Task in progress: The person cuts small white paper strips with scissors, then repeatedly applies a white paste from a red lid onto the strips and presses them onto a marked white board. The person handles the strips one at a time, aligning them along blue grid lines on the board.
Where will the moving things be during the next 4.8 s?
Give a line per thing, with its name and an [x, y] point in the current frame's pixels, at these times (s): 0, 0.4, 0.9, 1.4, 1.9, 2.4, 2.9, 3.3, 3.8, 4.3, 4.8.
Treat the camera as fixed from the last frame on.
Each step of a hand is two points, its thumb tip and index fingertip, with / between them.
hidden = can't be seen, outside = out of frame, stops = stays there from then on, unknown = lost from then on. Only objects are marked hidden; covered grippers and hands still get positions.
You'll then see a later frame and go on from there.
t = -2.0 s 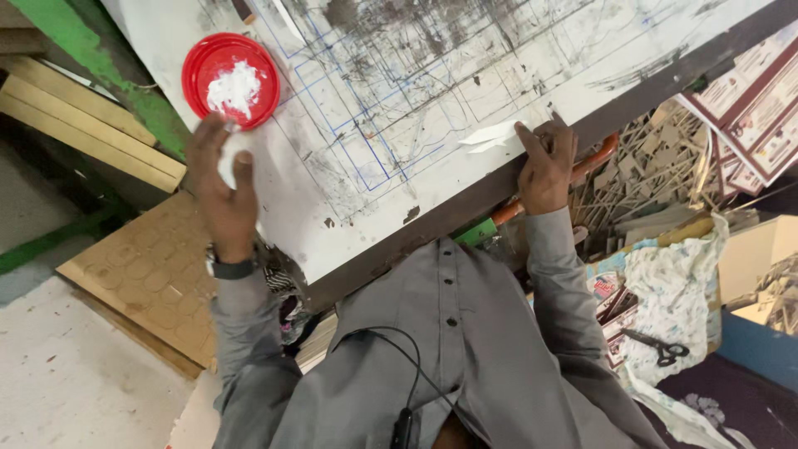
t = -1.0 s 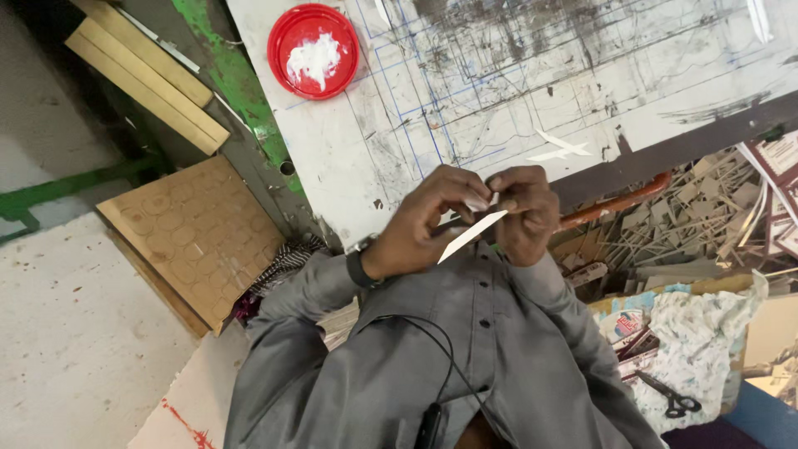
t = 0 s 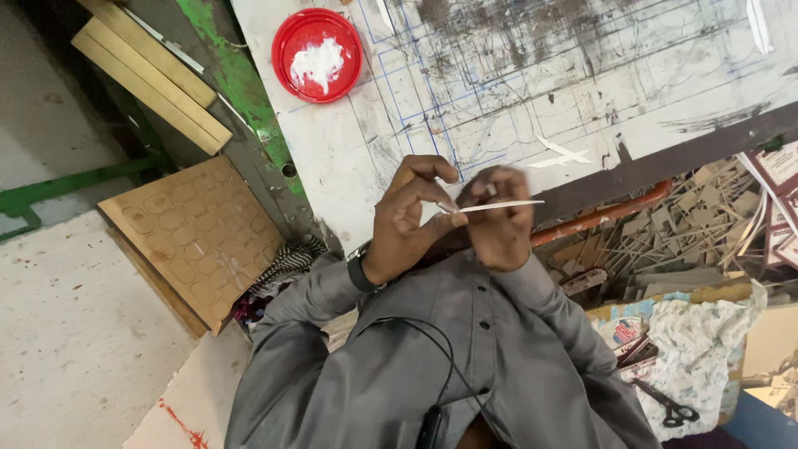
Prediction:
white paper strip: [499, 206] [490, 210] [463, 205] [453, 186] [389, 65] [398, 10] stops
left hand: [462, 221]/[453, 208] [463, 214]/[448, 188] [464, 212]/[464, 198] [439, 200]/[422, 170] [365, 50]/[348, 27] outside outside outside outside outside outside/[385, 0]
right hand: [498, 203]/[499, 183] [476, 193]/[486, 192] [477, 180]/[482, 187] [470, 171]/[471, 167] [432, 97]/[434, 71] [399, 1]/outside [390, 7]/outside stops

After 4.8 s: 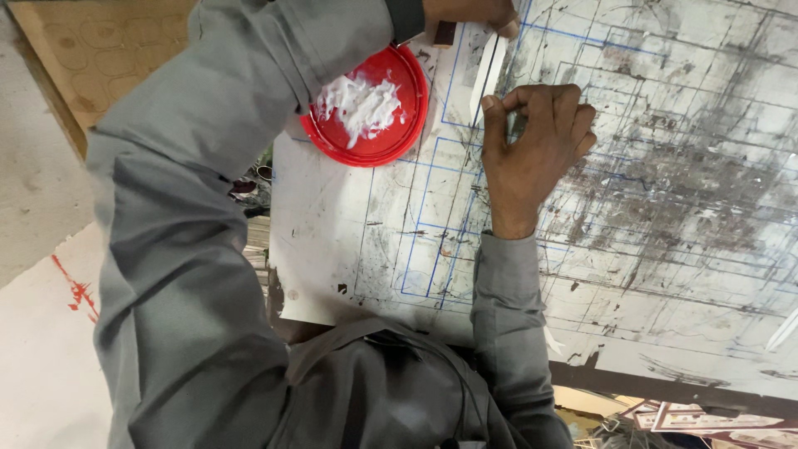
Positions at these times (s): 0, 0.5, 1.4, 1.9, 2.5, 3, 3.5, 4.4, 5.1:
white paper strip: [495, 69] [496, 66] [500, 69] [501, 69] [482, 128] [482, 128] [482, 128] hidden hidden
white paper strip: [552, 343] [552, 343] [552, 343] [552, 343] [552, 343] [552, 343] [546, 383] [389, 433] [426, 442]
left hand: [503, 38]/[492, 32] [508, 37]/[495, 31] [516, 28]/[500, 21] [523, 21]/[505, 6] [422, 216]/[428, 176] [374, 323]/[382, 277] [377, 341]/[393, 301] outside outside
right hand: [485, 96]/[506, 111] [489, 96]/[508, 109] [473, 107]/[501, 115] [470, 106]/[499, 117] [555, 290]/[568, 274] [557, 376]/[556, 358] [548, 382]/[552, 383] [428, 406]/[441, 428] [451, 425]/[470, 418]

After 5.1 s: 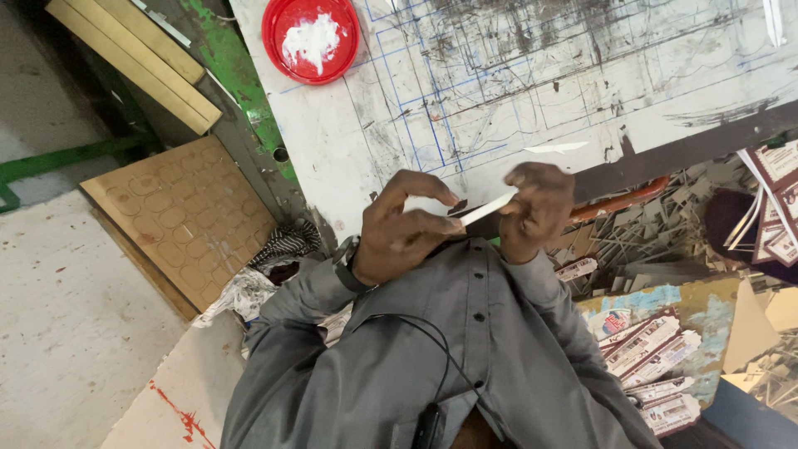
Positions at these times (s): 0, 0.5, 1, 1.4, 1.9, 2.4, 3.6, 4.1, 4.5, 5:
white paper strip: [485, 208] [499, 196] [455, 208] [457, 193] [442, 185] [431, 140] [432, 142] [433, 141] stops
left hand: [460, 233]/[455, 225] [468, 218]/[442, 199] [462, 209]/[460, 195] [452, 221]/[444, 215] [423, 171]/[412, 125] [432, 112]/[413, 57] [437, 115]/[424, 52] [429, 104]/[409, 43] [425, 97]/[411, 38] [443, 137]/[438, 66]
right hand: [506, 201]/[520, 189] [480, 195]/[483, 193] [469, 180]/[471, 182] [465, 179]/[469, 180] [455, 197]/[460, 177] [462, 188]/[464, 173] [445, 191]/[444, 159] stops

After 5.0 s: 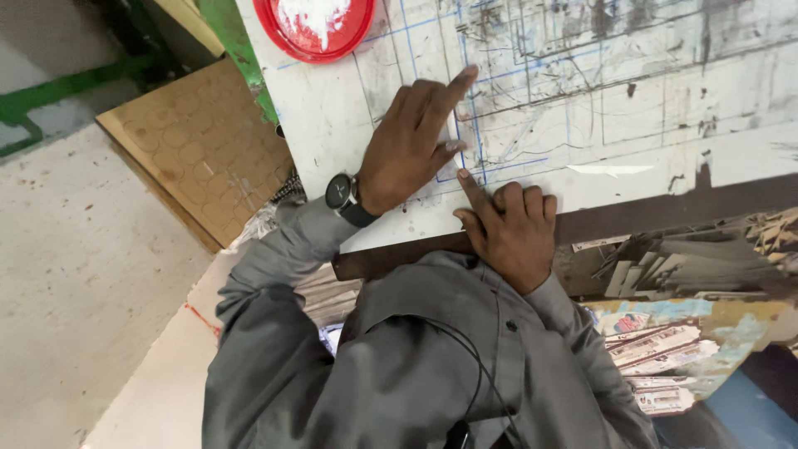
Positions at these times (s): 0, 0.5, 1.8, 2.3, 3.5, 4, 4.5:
white paper strip: [610, 170] [610, 170] [528, 217] [496, 302] [558, 258] [593, 246] [524, 252]
left hand: [465, 151]/[466, 75] [458, 166]/[442, 95] [302, 56]/[283, 22] [506, 299]/[523, 288] [525, 263]/[518, 262] [533, 272]/[523, 256] [532, 259]/[537, 263]
right hand: [457, 208]/[464, 171] [537, 207]/[562, 180] [557, 230]/[570, 235] [525, 266]/[537, 280] [558, 263]/[568, 242] [563, 257]/[562, 253] [538, 238]/[551, 242]

